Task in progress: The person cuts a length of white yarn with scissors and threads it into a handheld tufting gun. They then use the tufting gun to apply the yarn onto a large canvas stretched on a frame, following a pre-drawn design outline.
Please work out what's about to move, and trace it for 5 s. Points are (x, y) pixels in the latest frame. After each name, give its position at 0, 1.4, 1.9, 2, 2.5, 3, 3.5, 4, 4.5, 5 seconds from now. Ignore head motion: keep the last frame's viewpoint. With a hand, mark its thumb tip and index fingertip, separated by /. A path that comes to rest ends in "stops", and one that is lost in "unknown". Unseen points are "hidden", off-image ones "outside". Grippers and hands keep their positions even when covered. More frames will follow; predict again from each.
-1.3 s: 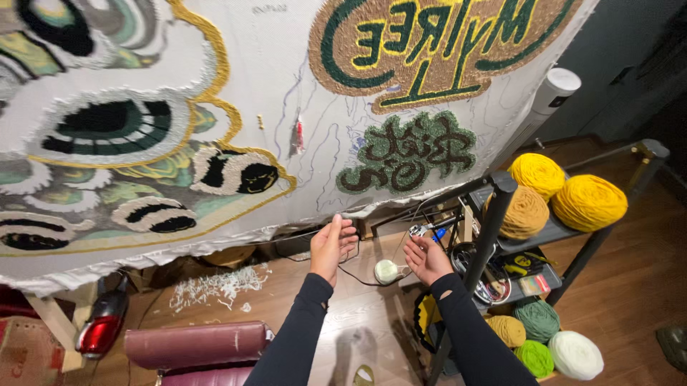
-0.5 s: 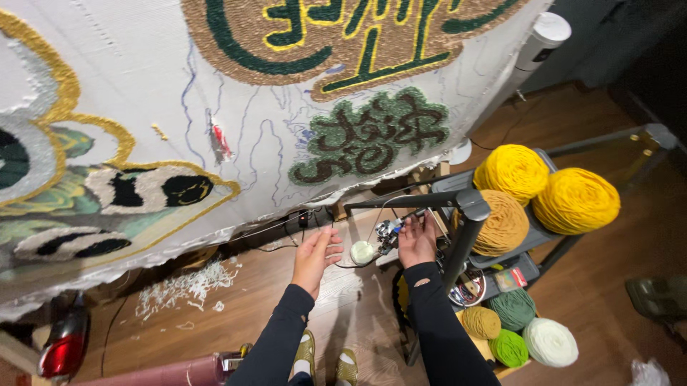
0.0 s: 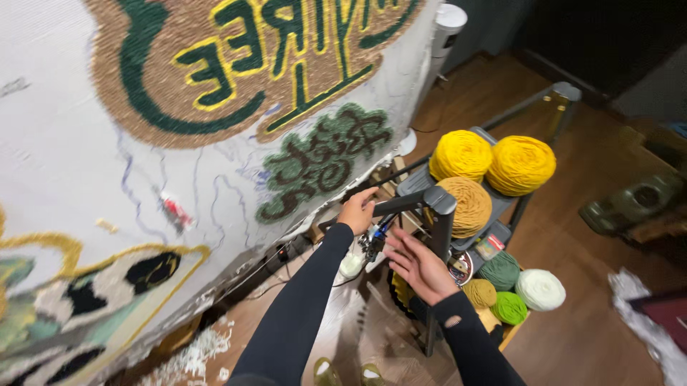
white yarn strand: hidden (342, 156) (364, 199) (341, 211) (330, 183) (330, 197) (336, 209) (311, 225) (289, 228) (351, 238)
left hand: (373, 202)/(375, 188) (220, 174)/(225, 174) (241, 237)/(246, 240) (252, 242)/(255, 240) (114, 165)/(97, 167) (150, 150)/(147, 156) (327, 209)/(337, 225) (279, 232)/(288, 227) (281, 242)/(290, 234) (343, 248)/(350, 246)
right hand: (409, 240)/(394, 232) (480, 140)/(480, 168) (509, 147)/(485, 167) (487, 150)/(473, 179) (335, 189)/(332, 164) (342, 192)/(337, 187) (348, 215)/(342, 208) (339, 229)/(335, 219) (306, 237)/(309, 222) (358, 269)/(366, 257)

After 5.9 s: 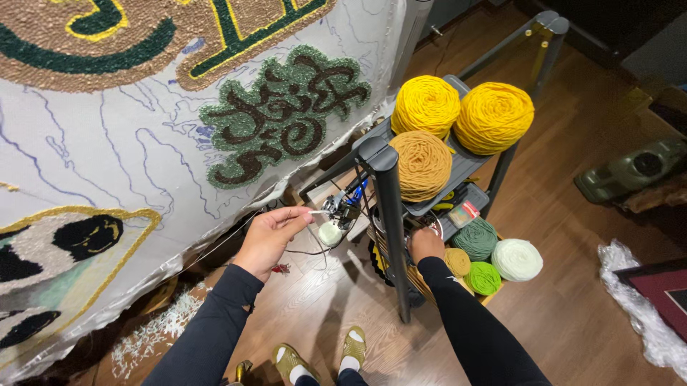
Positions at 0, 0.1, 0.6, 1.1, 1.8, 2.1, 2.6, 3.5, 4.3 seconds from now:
white yarn strand: (318, 212) (316, 212) (309, 204) (250, 208) (119, 227) (95, 232) (80, 239) (64, 250) (63, 256)
silver metal scissors: hidden hidden (473, 229) (312, 231) (159, 275) (149, 281) (104, 300) (95, 291) (92, 294)
wire yarn threader with red tassel: (280, 268) (278, 268) (278, 259) (222, 267) (128, 281) (122, 282) (112, 285) (105, 297) (109, 300)
left hand: (306, 219)/(311, 213) (304, 219)/(310, 213) (303, 212)/(309, 201) (237, 217)/(247, 204) (100, 235)/(116, 223) (81, 241)/(92, 231) (64, 248)/(78, 237) (50, 259)/(67, 248) (50, 266)/(66, 253)
right hand: (410, 238)/(416, 239) (410, 239)/(418, 239) (500, 214)/(501, 216) (316, 215)/(300, 215) (146, 273)/(149, 278) (160, 280)/(148, 301) (112, 323)/(121, 341) (97, 322)/(115, 330) (95, 324)/(113, 335)

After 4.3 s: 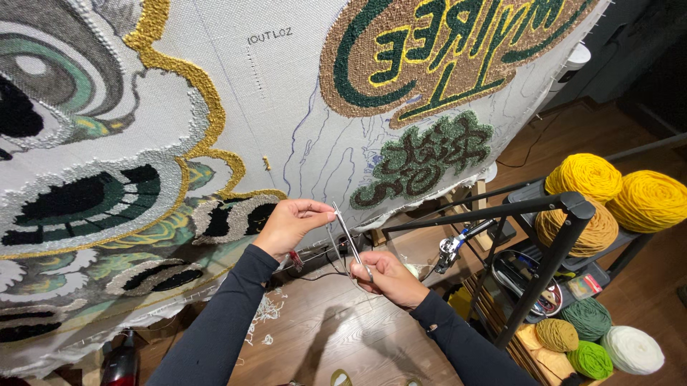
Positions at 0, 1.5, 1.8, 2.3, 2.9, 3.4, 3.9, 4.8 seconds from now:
white yarn strand: (335, 213) (336, 220) (333, 221) (337, 225) (335, 235) (330, 238) (318, 237) (312, 218)
silver metal scissors: (352, 246) (353, 248) (351, 249) (352, 250) (347, 222) (343, 209) (344, 208) (330, 246)
wire yarn threader with red tassel: (295, 259) (296, 262) (294, 262) (297, 265) (296, 269) (296, 279) (269, 283) (274, 278)
left hand: (329, 217)/(333, 212) (327, 221)/(321, 214) (325, 221)/(318, 214) (329, 227)/(323, 217) (327, 233)/(325, 221) (322, 240)/(329, 232) (305, 240)/(312, 240) (304, 226)/(308, 222)
right hand: (355, 267)/(356, 280) (357, 268)/(360, 280) (353, 275)/(359, 283) (359, 268)/(359, 282) (344, 252)/(336, 243) (337, 237)/(334, 240) (342, 234)/(336, 231) (332, 271)/(337, 278)

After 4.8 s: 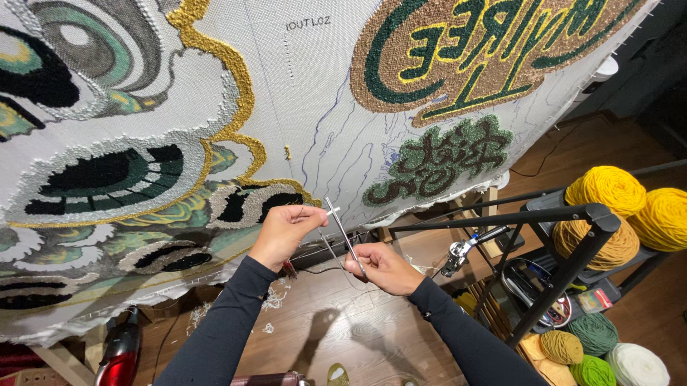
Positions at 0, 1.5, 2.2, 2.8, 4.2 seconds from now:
white yarn strand: (331, 211) (337, 214) (460, 230) (455, 234) (456, 251)
silver metal scissors: (347, 241) (362, 243) (574, 322) (547, 294) (529, 280)
wire yarn threader with red tassel: (289, 268) hidden (412, 265) hidden hidden
left hand: (322, 218)/(326, 215) (332, 219)/(334, 213) (459, 238)/(458, 229) (456, 240)/(455, 235) (452, 248)/(456, 246)
right hand: (347, 265)/(351, 274) (359, 273)/(363, 277) (572, 334)/(583, 325) (542, 307)/(542, 302) (463, 258)/(460, 256)

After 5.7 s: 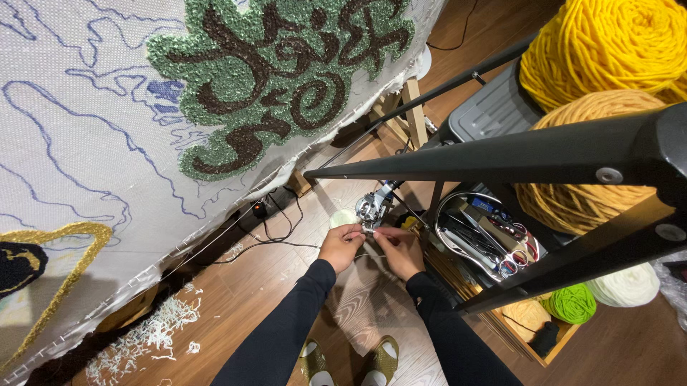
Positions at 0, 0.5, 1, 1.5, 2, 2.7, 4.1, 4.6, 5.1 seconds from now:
white yarn strand: (368, 232) (370, 229) (370, 231) (363, 231) (365, 229) (360, 223) (358, 213) (358, 219) (358, 224)
left hand: (363, 236)/(363, 229) (370, 225)/(370, 227) (369, 232)/(374, 230) (355, 234)/(362, 225) (357, 230)/(361, 226) (354, 225)/(355, 222) (364, 217)/(368, 207) (361, 226)/(361, 212) (360, 231)/(361, 218)
right hand: (377, 235)/(379, 232) (375, 237)/(376, 230) (372, 240)/(376, 232) (382, 224)/(382, 214) (378, 220)/(383, 214) (372, 217)/(370, 208) (386, 199)/(384, 198) stops

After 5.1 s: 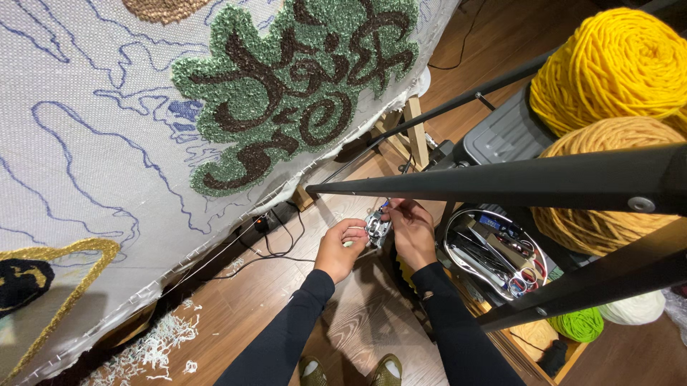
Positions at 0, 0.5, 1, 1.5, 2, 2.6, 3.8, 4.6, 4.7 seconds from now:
white yarn strand: (363, 233) (359, 232) (363, 239) (363, 241) (368, 229) (362, 242) (375, 223) (359, 231) (359, 230)
left hand: (366, 240)/(366, 227) (364, 242)/(364, 231) (363, 244)/(366, 239) (362, 246)/(366, 242) (373, 236)/(364, 224) (357, 249)/(360, 239) (360, 221)/(364, 218) (353, 226)/(358, 228) (355, 227)/(359, 228)
right hand: (392, 209)/(388, 206) (393, 205)/(388, 205) (388, 208)/(386, 204) (386, 209)/(387, 204) (383, 211)/(385, 209) (388, 218)/(386, 211) (387, 227)/(381, 225) (388, 210)/(386, 211) (387, 210)/(386, 211)

